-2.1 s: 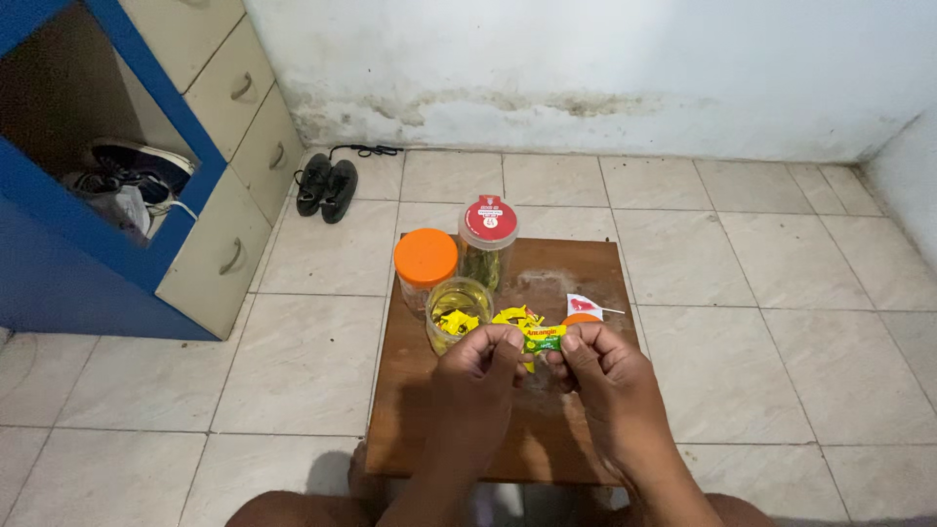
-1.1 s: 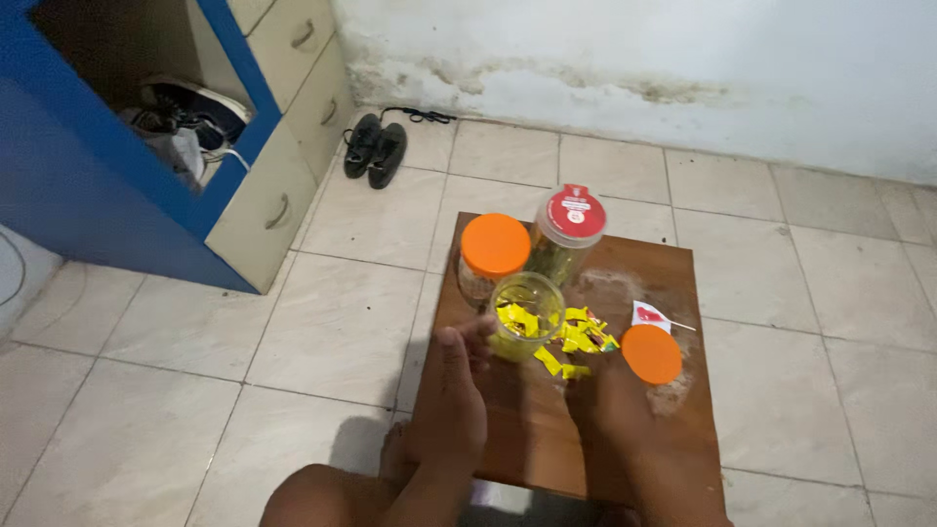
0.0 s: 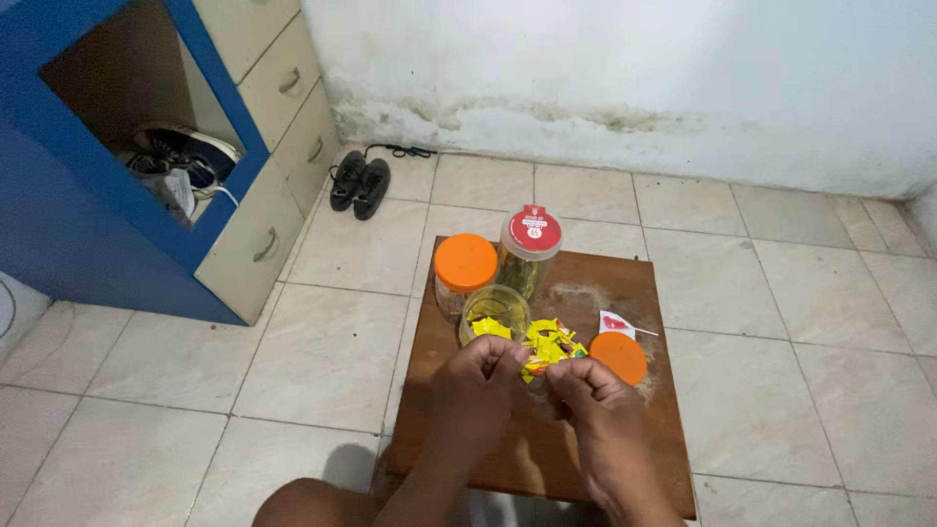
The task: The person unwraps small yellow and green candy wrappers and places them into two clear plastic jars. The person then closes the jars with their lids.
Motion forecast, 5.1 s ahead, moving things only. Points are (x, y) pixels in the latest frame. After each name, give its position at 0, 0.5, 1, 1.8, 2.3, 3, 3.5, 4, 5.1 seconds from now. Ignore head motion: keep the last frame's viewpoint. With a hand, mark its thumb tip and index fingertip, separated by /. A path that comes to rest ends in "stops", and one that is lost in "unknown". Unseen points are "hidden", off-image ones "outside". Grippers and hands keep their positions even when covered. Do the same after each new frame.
yellow and green wrapped candy: hidden hidden hidden hidden hidden hidden (537, 358) (573, 361) (583, 353)
left hand: (522, 351)/(521, 360) (520, 357)/(524, 369) (522, 394)/(522, 374) (511, 352)/(518, 357) (461, 316)/(478, 326) (479, 350)/(491, 355) (529, 339)/(541, 348) (547, 350)/(560, 361) (574, 356)/(572, 348)
right hand: (559, 371)/(551, 379) (566, 365)/(553, 373) (534, 386)/(533, 394) (555, 353)/(547, 369) (538, 325)/(542, 328) (538, 353)/(541, 350) (547, 376)/(556, 363) (588, 369)/(579, 368) (580, 369)/(577, 369)

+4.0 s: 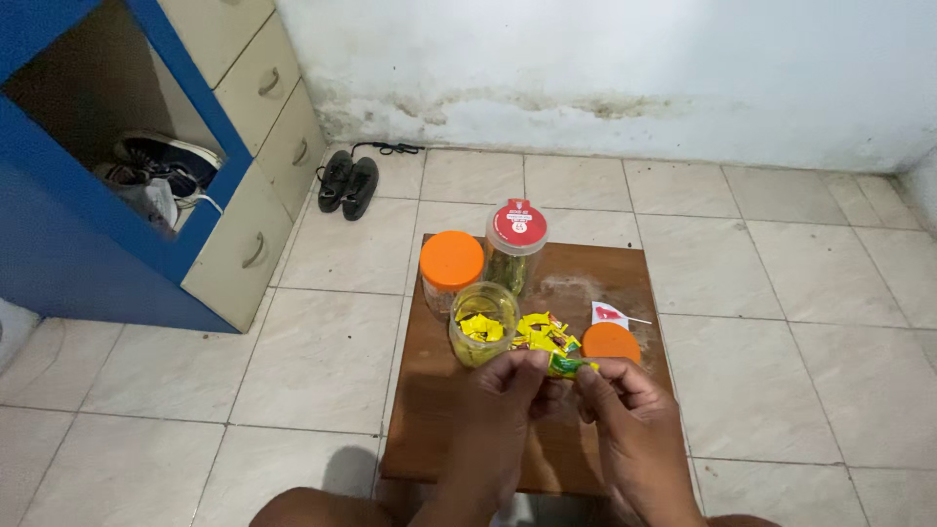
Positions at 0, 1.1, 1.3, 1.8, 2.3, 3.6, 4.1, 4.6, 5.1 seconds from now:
yellow and green wrapped candy: (568, 366) (577, 358) (567, 358) (553, 348) (510, 315) hidden hidden hidden hidden
yellow and green wrapped candy: hidden hidden hidden hidden hidden (558, 351) (568, 374) (582, 352) (581, 356)
left hand: (540, 357)/(555, 366) (567, 362)/(566, 353) (561, 347)/(561, 349) (546, 348)/(547, 342) (450, 305)/(453, 286) (491, 354)/(505, 357) (546, 362)/(551, 354) (563, 366)/(550, 328) (562, 346)/(566, 349)
right hand: (584, 374)/(575, 372) (575, 375)/(572, 375) (568, 379)/(566, 372) (556, 356)/(551, 360) (524, 318)/(534, 317) (568, 350)/(567, 354) (585, 367)/(574, 357) (591, 370)/(582, 374) (579, 369)/(573, 367)

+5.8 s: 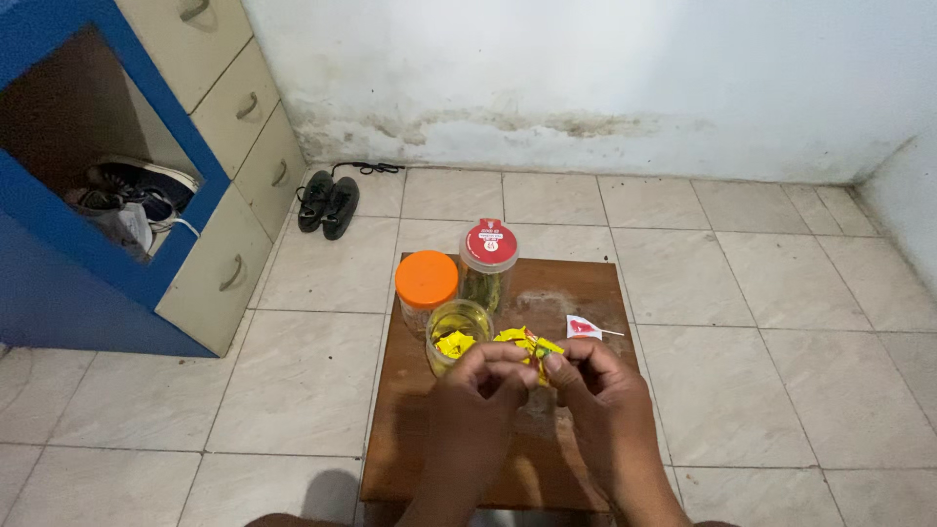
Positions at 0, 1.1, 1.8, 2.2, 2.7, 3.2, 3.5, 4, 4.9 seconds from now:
yellow and green wrapped candy: hidden hidden hidden hidden (546, 389) (558, 391) (553, 393) (557, 383) (487, 329)
left hand: (529, 373)/(524, 360) (423, 340)/(444, 336) (454, 374)/(471, 371) (469, 393)/(480, 388) (532, 384)/(531, 386) (552, 402)/(552, 391) (542, 376)/(546, 381) (548, 384)/(549, 414) (439, 341)/(448, 335)
right hand: (550, 359)/(542, 357) (513, 323)/(510, 312) (500, 390)/(512, 368) (534, 356)/(536, 359) (564, 391)/(555, 394) (575, 409)/(564, 416) (567, 401)/(561, 410) (566, 394)/(560, 413) (502, 330)/(502, 323)

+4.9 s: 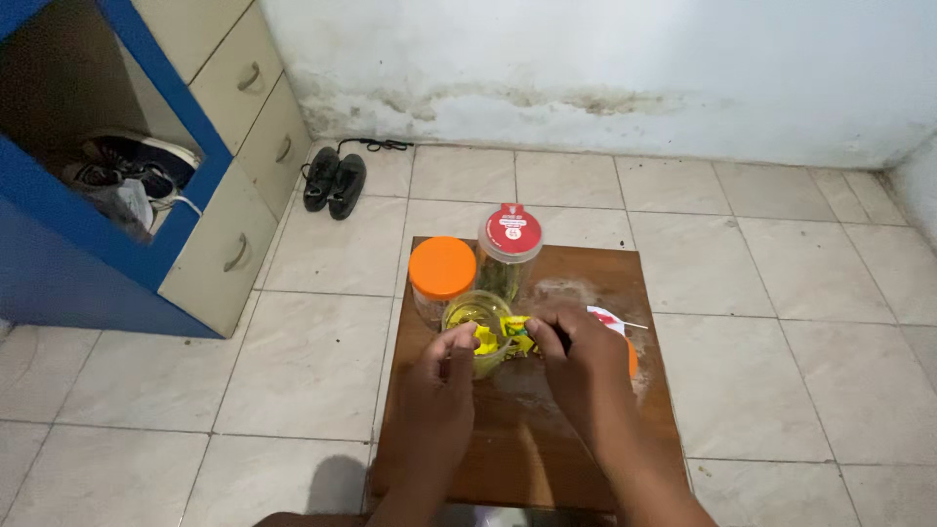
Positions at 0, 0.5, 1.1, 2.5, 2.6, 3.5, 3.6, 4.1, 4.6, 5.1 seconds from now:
yellow and green wrapped candy: (517, 324) (466, 335) hidden hidden hidden hidden hidden hidden hidden hidden
yellow and orange wrapped candy: hidden hidden (523, 381) (577, 387) (582, 389) (568, 371) (564, 366) (517, 308) hidden hidden
left hand: (466, 336)/(474, 327) (438, 332)/(463, 333) (461, 371)/(480, 373) (569, 386)/(569, 388) (577, 387)/(579, 392) (553, 382)/(550, 393) (546, 373)/(544, 388) (462, 334)/(480, 333) (446, 344)/(471, 340) (468, 362)/(488, 370)
right hand: (534, 325)/(534, 317) (523, 355)/(522, 329) (531, 391)/(528, 379) (591, 379)/(582, 390) (594, 378)/(585, 384) (584, 378)/(576, 384) (572, 380)/(563, 371) (528, 313)/(532, 305) (526, 354)/(529, 333) (536, 364)/(546, 356)

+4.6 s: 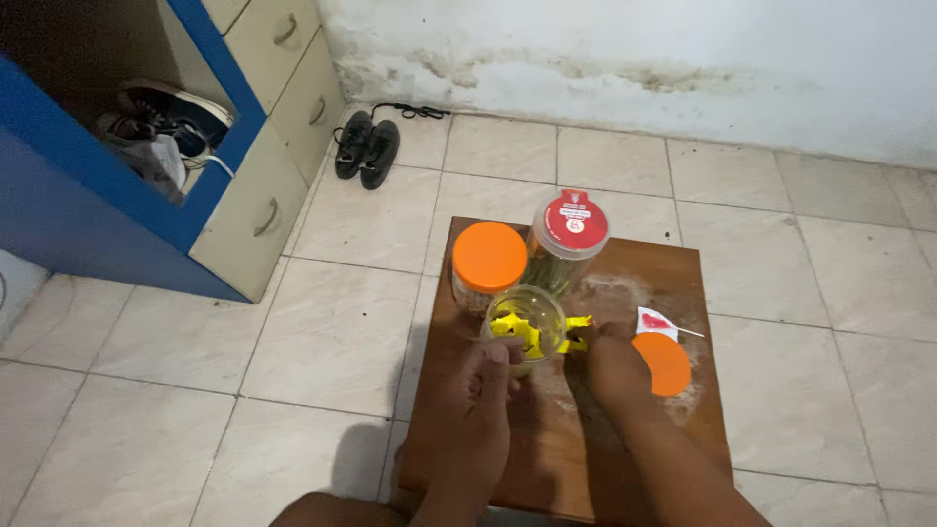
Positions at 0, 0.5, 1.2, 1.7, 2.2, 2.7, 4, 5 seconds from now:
yellow and green wrapped candy: hidden (585, 363) (626, 391) (639, 410) (645, 429) (632, 412) (639, 413) hidden
left hand: (498, 350)/(524, 346) (520, 371)/(539, 380) (607, 386)/(610, 400) (625, 406)/(620, 402) (650, 452)/(631, 415) (620, 413)/(620, 399) (614, 402)/(627, 404) (497, 335)/(506, 322)
right hand: (571, 357)/(575, 333) (583, 369)/(594, 362) (655, 406)/(665, 390) (660, 418)/(646, 403) (676, 419)/(685, 393) (654, 416)/(641, 411) (667, 411)/(656, 427) (599, 324)/(595, 306)

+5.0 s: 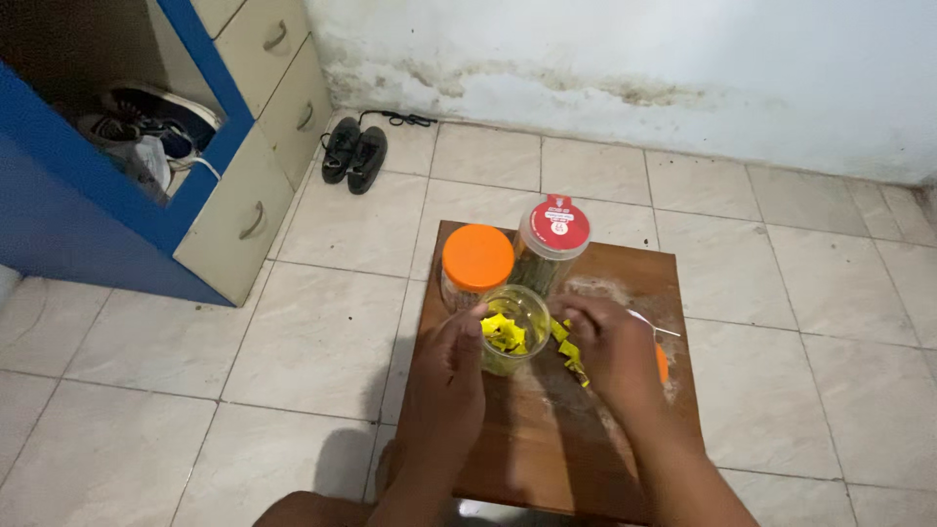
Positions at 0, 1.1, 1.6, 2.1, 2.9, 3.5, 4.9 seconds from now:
yellow and orange wrapped candy: hidden (580, 382) (605, 408) (626, 406) (601, 397) (606, 385) hidden
left hand: (472, 325)/(482, 313) (548, 404)/(546, 393) (589, 399)/(595, 397) (609, 392)/(612, 385) (601, 376)/(604, 376) (582, 379)/(582, 385) (484, 368)/(507, 379)
right hand: (570, 315)/(566, 299) (602, 382)/(594, 385) (624, 410)/(611, 411) (653, 395)/(634, 406) (619, 400)/(605, 399) (636, 394)/(612, 404) (560, 368)/(558, 346)

